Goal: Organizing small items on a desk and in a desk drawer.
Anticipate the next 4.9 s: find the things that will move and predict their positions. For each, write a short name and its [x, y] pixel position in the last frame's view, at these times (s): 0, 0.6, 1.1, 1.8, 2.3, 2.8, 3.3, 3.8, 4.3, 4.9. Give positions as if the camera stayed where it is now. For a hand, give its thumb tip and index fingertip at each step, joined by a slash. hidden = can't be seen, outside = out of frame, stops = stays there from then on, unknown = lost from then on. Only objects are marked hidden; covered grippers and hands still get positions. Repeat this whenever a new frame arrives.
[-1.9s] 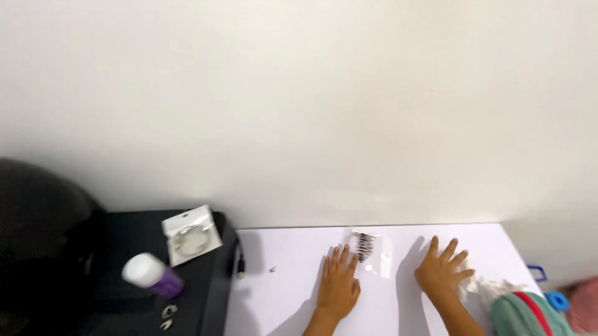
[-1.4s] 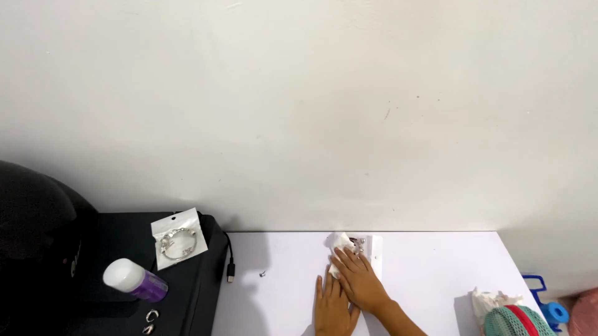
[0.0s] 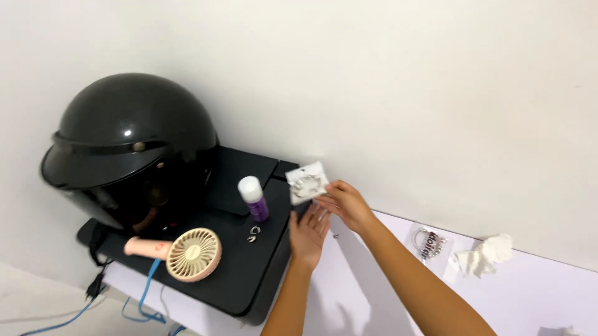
clear Idolfer bracelet pouch: [434, 247] [433, 255] [433, 259] [424, 245] [418, 235] [391, 265] [395, 285] [394, 327] stops
white bracelet pouch: [307, 183] [411, 245] [397, 247] [399, 245] [365, 249] [391, 246] [398, 270] [392, 297] stops
left hand: [301, 211]/[319, 206] [397, 247]/[393, 240] [380, 243]/[378, 241] [382, 245]/[388, 243] [350, 246]/[354, 248] [368, 251]/[381, 255] [387, 281]/[386, 282] [355, 318]/[349, 309] outside outside
right hand: [329, 187]/[326, 189] [410, 271]/[415, 280] [413, 266]/[431, 270] [408, 252]/[392, 255] [446, 244]/[441, 239] [418, 240]/[420, 232] [413, 281]/[411, 281] outside outside outside

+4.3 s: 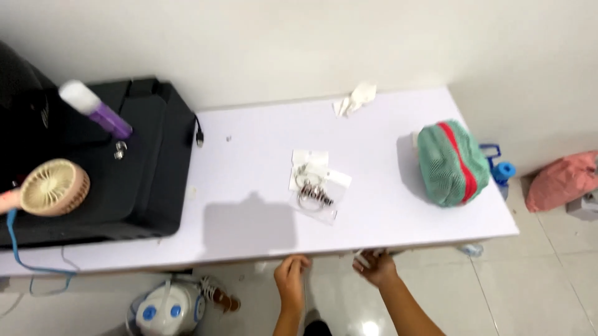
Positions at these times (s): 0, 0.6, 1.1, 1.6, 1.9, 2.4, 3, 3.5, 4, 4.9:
wood-fronted desk drawer: [374, 252] [385, 260] [380, 282] [379, 288] [381, 295] stops
small red box: hidden hidden hidden hidden [355, 256] [355, 256] [355, 256] [361, 255] [367, 250] [354, 252]
small pink case with round lids: hidden hidden hidden hidden [361, 286] [361, 286] [361, 286] [361, 286] [382, 263] [373, 260]
left hand: [297, 263]/[307, 265] [303, 268]/[309, 264] [306, 292]/[304, 288] [308, 314]/[306, 313] outside [331, 310]/[330, 308] [335, 278]/[335, 266] [342, 279]/[345, 264] [364, 269]/[364, 252] [364, 281]/[361, 267]
right hand: [380, 243]/[368, 250] [413, 275]/[378, 265] [387, 309]/[376, 316] [399, 301]/[400, 299] outside [369, 294]/[357, 273] [385, 287]/[369, 264] [389, 289]/[376, 265] [392, 282]/[385, 261] [369, 266]/[372, 266]

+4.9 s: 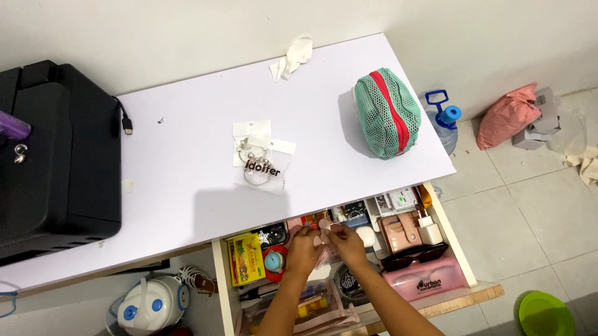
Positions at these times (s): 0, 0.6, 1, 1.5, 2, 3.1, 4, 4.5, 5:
small red box: [312, 220] [315, 224] [316, 226] [319, 229] [310, 228] [314, 228] [313, 231] stops
small pink case with round lids: [323, 226] [314, 224] [320, 218] [319, 219] [315, 221] hidden hidden hidden [310, 222]
left hand: [323, 247]/[319, 233] [314, 225]/[306, 225] [320, 224]/[310, 217] [313, 234]/[298, 216] [302, 241]/[300, 233] [313, 230]/[310, 213] [313, 233]/[309, 218] [303, 237]/[299, 219] [308, 237]/[301, 222]
right hand: [326, 232]/[331, 231] [324, 224]/[328, 216] [330, 223]/[332, 215] [323, 250]/[321, 233] [321, 234]/[323, 223] [319, 231]/[321, 214] [316, 226]/[321, 222] [306, 235]/[312, 230] [319, 230]/[314, 219]

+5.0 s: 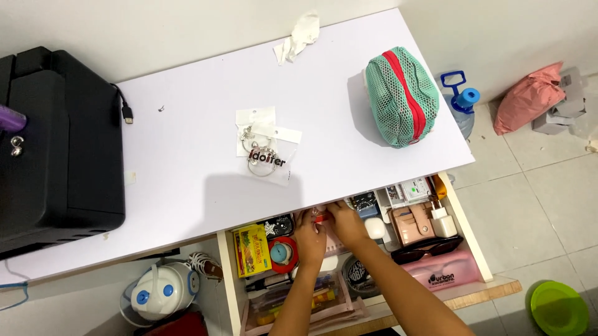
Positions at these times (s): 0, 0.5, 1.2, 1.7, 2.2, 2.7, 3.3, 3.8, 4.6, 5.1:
clear Idolfer bracelet pouch: [270, 156] [270, 156] [275, 155] [337, 244] [322, 234] [320, 237] [322, 237] [321, 247] stops
white bracelet pouch: [254, 130] [254, 130] [254, 130] [254, 130] [254, 130] [254, 130] [254, 130] [254, 130] [326, 251] [312, 235]
left hand: [320, 223]/[312, 207] [315, 224]/[308, 204] [254, 170]/[241, 160] [317, 256]/[317, 249] [322, 260]/[308, 237] [321, 262]/[315, 236] [314, 269]/[306, 233] [252, 172]/[224, 160] [316, 256]/[319, 255] [316, 270]/[305, 251]
right hand: [330, 215]/[326, 204] [334, 219]/[326, 210] [285, 162]/[291, 166] [356, 241]/[353, 243] [334, 244]/[335, 217] [330, 262]/[326, 235] [324, 248]/[324, 227] [300, 168]/[295, 154] [340, 251]/[340, 253] [330, 245]/[329, 220]

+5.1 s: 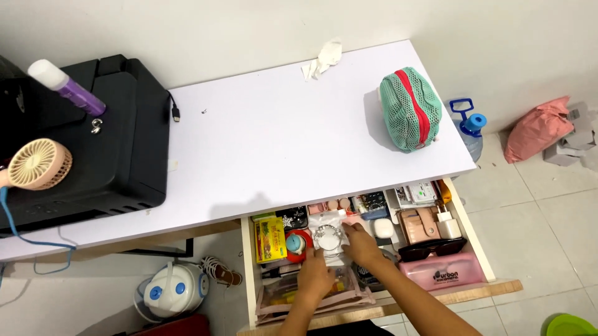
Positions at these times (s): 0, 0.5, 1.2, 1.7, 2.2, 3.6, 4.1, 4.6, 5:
white bracelet pouch: [328, 234] [326, 231] [331, 235] [330, 228] [328, 233] [302, 226] [310, 228] [310, 220] [301, 213]
left hand: [331, 267]/[321, 249] [328, 269]/[320, 252] [308, 279]/[300, 261] [286, 278]/[284, 260] [309, 271]/[312, 258] [296, 227]/[300, 220] [305, 229]/[308, 222] [304, 221]/[307, 215] [295, 214]/[297, 208]
right hand: [344, 246]/[344, 223] [338, 246]/[329, 224] [333, 264]/[326, 234] [356, 241]/[357, 232] [339, 236]/[343, 234] [334, 225]/[340, 217] [347, 220]/[353, 216] [329, 237]/[331, 223] [324, 225]/[325, 212]

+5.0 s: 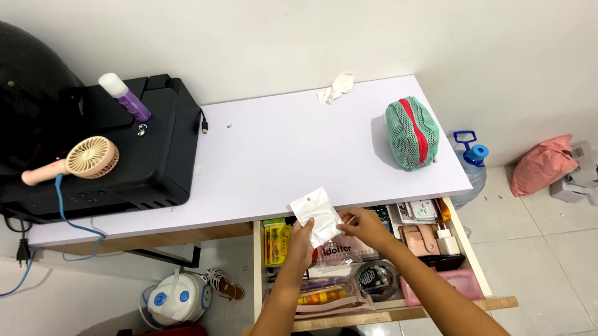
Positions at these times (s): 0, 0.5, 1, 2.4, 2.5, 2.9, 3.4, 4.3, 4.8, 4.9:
white bracelet pouch: [317, 217] [307, 208] [287, 202] [248, 181] [246, 180] [245, 185] [220, 166] [210, 174] [217, 177] [218, 176]
left hand: [311, 218]/[313, 214] [303, 210]/[306, 206] [284, 205]/[285, 199] [248, 184]/[251, 180] [249, 184]/[252, 181] [237, 181]/[260, 185] [248, 173]/[189, 142] [228, 172]/[187, 151] [231, 168]/[201, 148] [230, 167]/[199, 148]
right hand: [338, 228]/[339, 217] [332, 217]/[333, 211] [306, 220]/[305, 218] [244, 205]/[244, 196] [243, 200]/[243, 200] [231, 171]/[232, 168] [204, 151]/[207, 151] [176, 149]/[172, 140] [181, 141]/[179, 139] [187, 145]/[184, 142]

